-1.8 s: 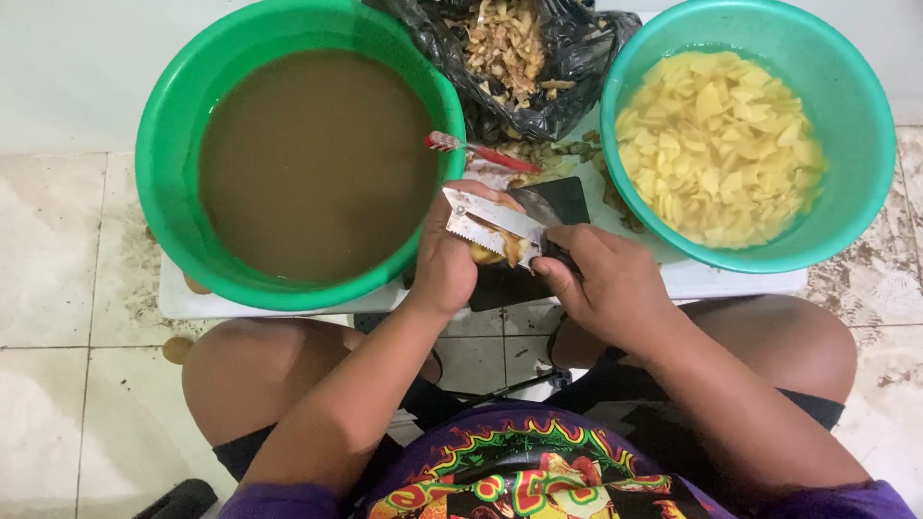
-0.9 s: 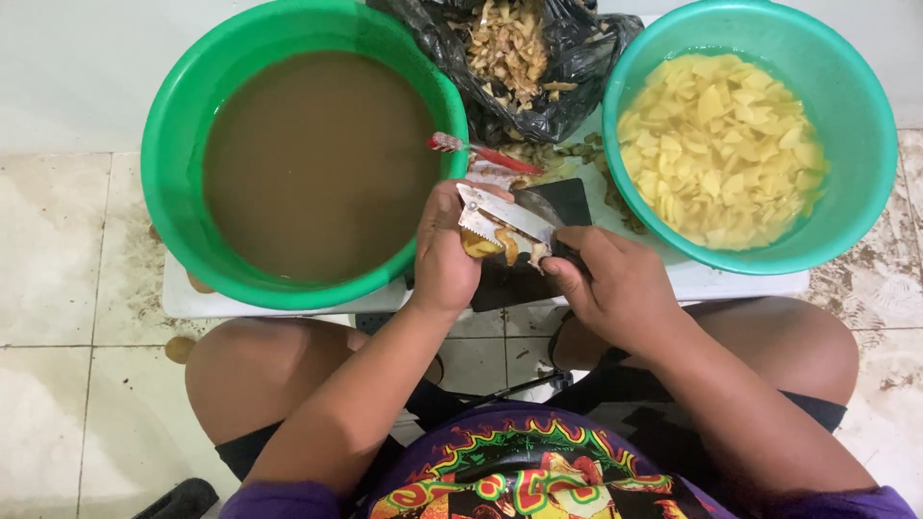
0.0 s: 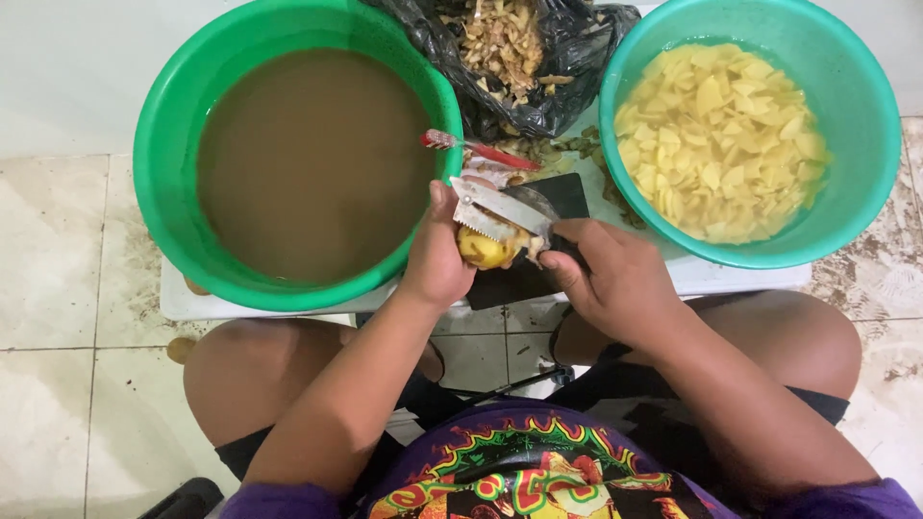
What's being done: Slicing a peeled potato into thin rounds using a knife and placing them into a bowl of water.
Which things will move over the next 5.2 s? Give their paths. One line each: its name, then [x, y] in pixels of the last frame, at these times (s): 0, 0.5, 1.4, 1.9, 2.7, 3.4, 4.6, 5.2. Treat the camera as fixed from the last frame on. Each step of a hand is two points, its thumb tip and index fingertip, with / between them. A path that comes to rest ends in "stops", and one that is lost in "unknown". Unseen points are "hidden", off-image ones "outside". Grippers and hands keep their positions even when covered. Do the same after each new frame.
partly peeled potato: [489, 244] [491, 236] [480, 243] [499, 236] [502, 238] [531, 250] [512, 210] [510, 208]
metal peeler knife with black handle: [511, 216] [512, 218] [507, 233] [516, 212] [519, 195] [549, 166] [570, 165] [610, 158]
left hand: [438, 173]/[496, 189] [458, 184]/[494, 179] [452, 174]/[492, 203] [471, 183]/[511, 204] [495, 202]/[514, 211] [551, 259]/[549, 206] [495, 198]/[500, 187] [502, 200]/[498, 179]
right hand: [547, 255]/[556, 228] [546, 255]/[559, 229] [541, 265]/[551, 238] [551, 253]/[563, 226] [550, 239]/[566, 211] [574, 210]/[595, 187] [568, 232]/[587, 203] [558, 227]/[587, 199]

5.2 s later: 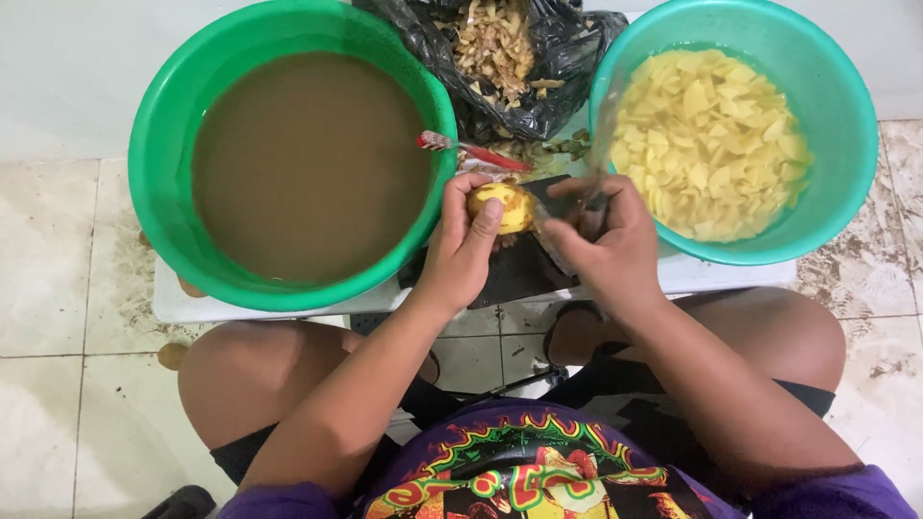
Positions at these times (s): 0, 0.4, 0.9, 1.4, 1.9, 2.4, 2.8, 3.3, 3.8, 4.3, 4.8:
partly peeled potato: [503, 208] [499, 208] [494, 201] [504, 217] [523, 217] [471, 203] [464, 217] [463, 230] [453, 230] [460, 234] [467, 239]
metal peeler knife with black handle: [600, 159] [606, 153] [574, 149] [555, 174] [584, 165] [522, 191] [498, 220] [493, 221] stops
left hand: [495, 199]/[491, 180] [483, 202]/[484, 179] [504, 227]/[483, 174] [522, 248]/[504, 196] [538, 252]/[504, 180] [463, 218]/[472, 160] [435, 189]/[461, 178] [449, 208]/[466, 186] [432, 211]/[446, 190] [439, 216]/[451, 194] [443, 215]/[457, 200]
right hand: [550, 226]/[578, 199] [568, 201]/[587, 195] [554, 211]/[571, 196] [542, 233]/[551, 210] [545, 234]/[550, 199] [543, 237]/[539, 227] [526, 255]/[536, 228] [523, 255]/[532, 232] [528, 256]/[532, 238] [521, 266]/[531, 239] [520, 262]/[528, 235]

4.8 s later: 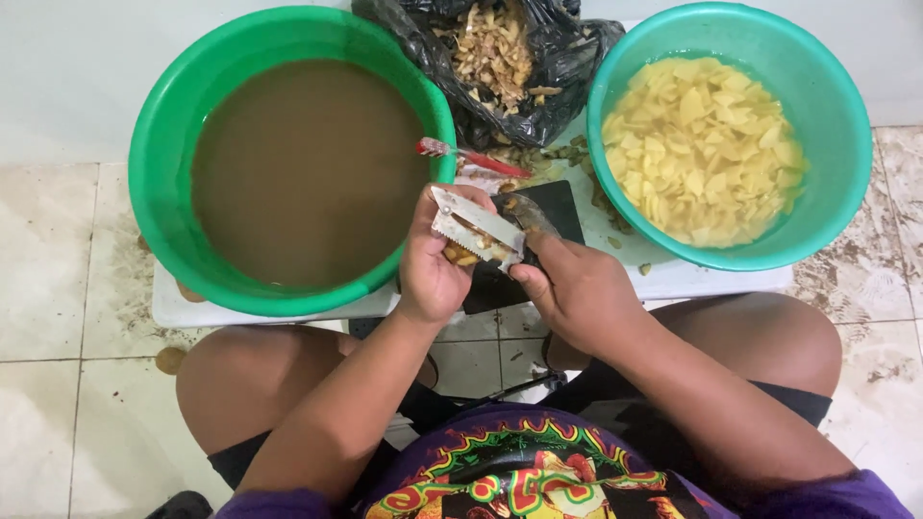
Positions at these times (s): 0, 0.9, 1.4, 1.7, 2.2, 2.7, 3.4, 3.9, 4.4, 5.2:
partly peeled potato: [466, 245] [464, 245] [467, 231] [472, 241] [486, 248] [510, 251] [502, 228] [521, 232] [478, 213] [467, 207]
metal peeler knife with black handle: [486, 231] [487, 231] [499, 221] [495, 225] [499, 220] [525, 180] [551, 156] [562, 162] [542, 172] [493, 242]
left hand: [443, 221]/[456, 206] [439, 189]/[473, 201] [441, 206]/[458, 186] [454, 198]/[488, 193] [481, 206]/[501, 206] [522, 255]/[526, 190] [499, 237]/[489, 204] [534, 263]/[519, 203] [481, 232]/[476, 172] [427, 191]/[469, 186]
right hand: [519, 267]/[527, 241] [520, 268]/[530, 240] [529, 255]/[538, 229] [528, 265]/[538, 233] [532, 259]/[540, 230] [554, 233]/[562, 201] [567, 222]/[555, 207] [568, 231]/[550, 219] [550, 242]/[538, 229] [519, 268]/[535, 240]

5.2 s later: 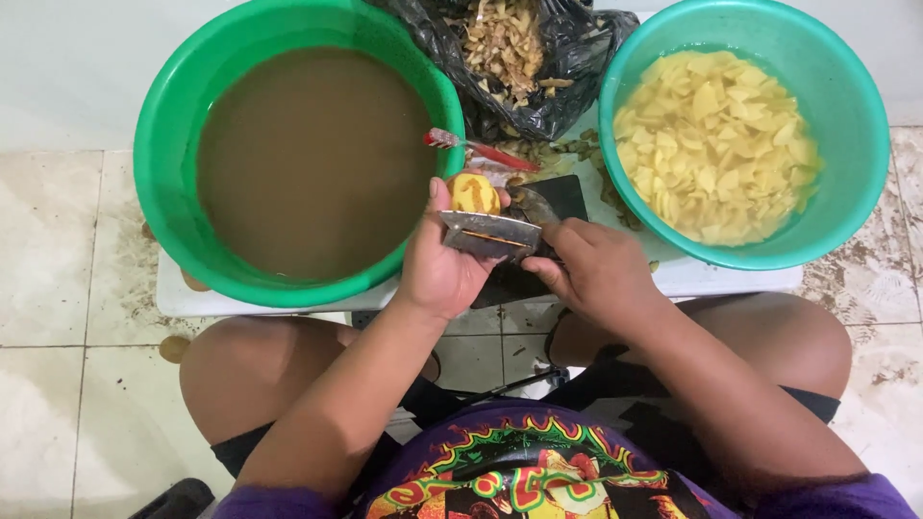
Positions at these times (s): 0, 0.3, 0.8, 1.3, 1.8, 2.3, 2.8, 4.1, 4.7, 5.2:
partly peeled potato: [475, 200] [478, 200] [480, 200] [477, 200] [476, 204] [479, 219] [484, 232] [476, 198] [476, 198] [476, 206]
left hand: [434, 183]/[478, 179] [438, 182]/[482, 184] [440, 181]/[486, 179] [437, 182]/[476, 175] [439, 186]/[475, 178] [444, 199]/[476, 182] [466, 222]/[480, 185] [440, 206]/[461, 180] [442, 210]/[458, 178] [499, 259]/[464, 185]

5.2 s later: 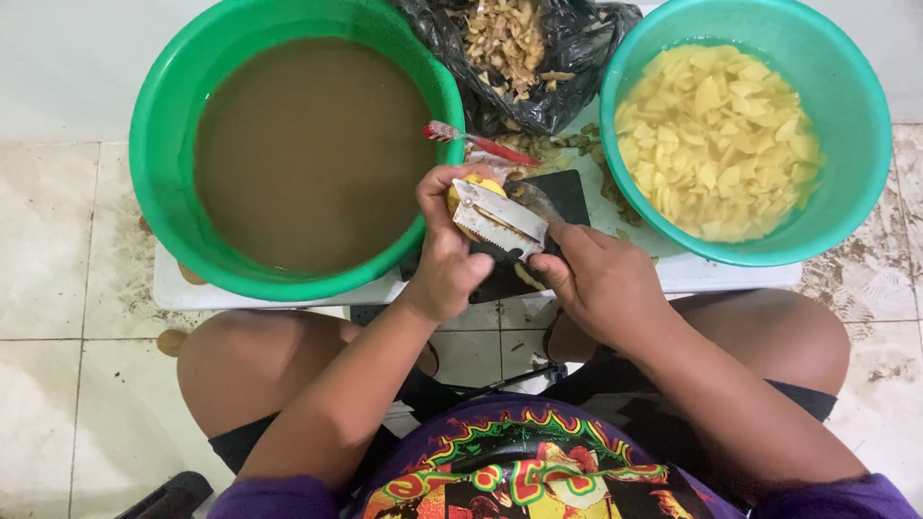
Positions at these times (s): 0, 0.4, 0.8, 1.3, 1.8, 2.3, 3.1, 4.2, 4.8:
partly peeled potato: [476, 199] [485, 197] [478, 214] [473, 227] [520, 244] [516, 238] [477, 192] [475, 193] [472, 204]
metal peeler knife with black handle: [506, 222] [507, 224] [508, 224] [511, 207] [541, 172] [547, 162] [534, 174] [498, 209] [501, 214]
left hand: [499, 253]/[464, 178] [509, 248]/[469, 176] [512, 247]/[468, 183] [516, 237]/[481, 191] [541, 253]/[538, 196] [544, 256]/[535, 192] [461, 180]/[472, 154] [439, 175]/[464, 164] [442, 177]/[467, 164]
right hand: [535, 261]/[549, 227] [538, 261]/[551, 231] [538, 263]/[549, 233] [538, 249]/[552, 220] [560, 217]/[585, 191] [563, 208]/[590, 185] [561, 218]/[565, 201] [531, 246]/[541, 217] [537, 248]/[548, 219]

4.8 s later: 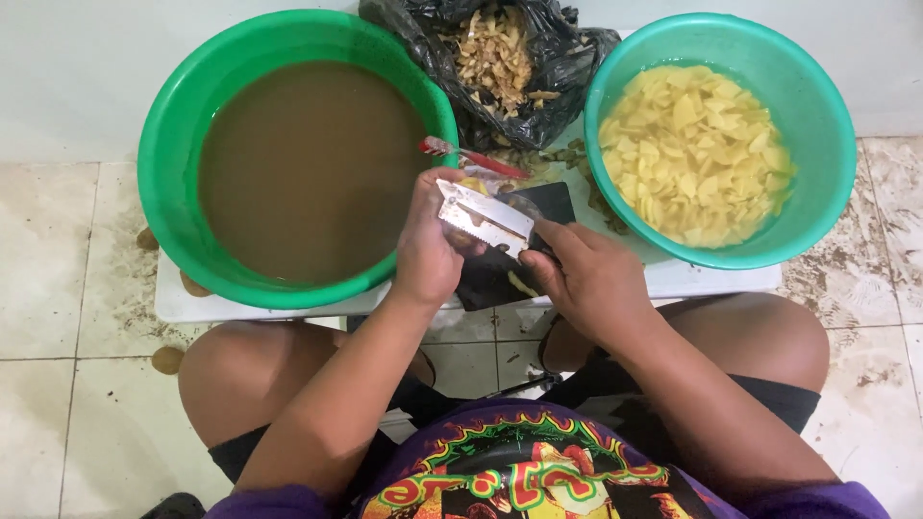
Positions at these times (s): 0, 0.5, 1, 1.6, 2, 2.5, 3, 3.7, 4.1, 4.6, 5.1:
partly peeled potato: [466, 213] [471, 229] [475, 232] [483, 233] [492, 242] [501, 239] [475, 225] [464, 198] [483, 211] [496, 247] [484, 237]
metal peeler knife with black handle: [493, 222] [500, 216] [496, 215] [497, 207] [526, 179] [536, 169] [534, 173] [496, 230] [497, 226] [502, 217] [503, 218]
left hand: [436, 188]/[460, 176] [451, 208]/[464, 189] [457, 204]/[476, 189] [458, 222]/[467, 193] [485, 244]/[489, 197] [495, 240]/[510, 209] [468, 216]/[486, 198] [443, 196]/[464, 189] [464, 198]/[480, 193] [479, 228]/[491, 193] [466, 218]/[474, 185]
right hand: [528, 253]/[538, 227] [532, 254]/[540, 226] [528, 253]/[539, 225] [530, 246]/[537, 223] [551, 228]/[565, 205] [557, 218]/[574, 194] [558, 219]/[553, 209] [527, 263]/[538, 234] [529, 260]/[538, 231] [536, 253]/[542, 228] [536, 258]/[544, 231]

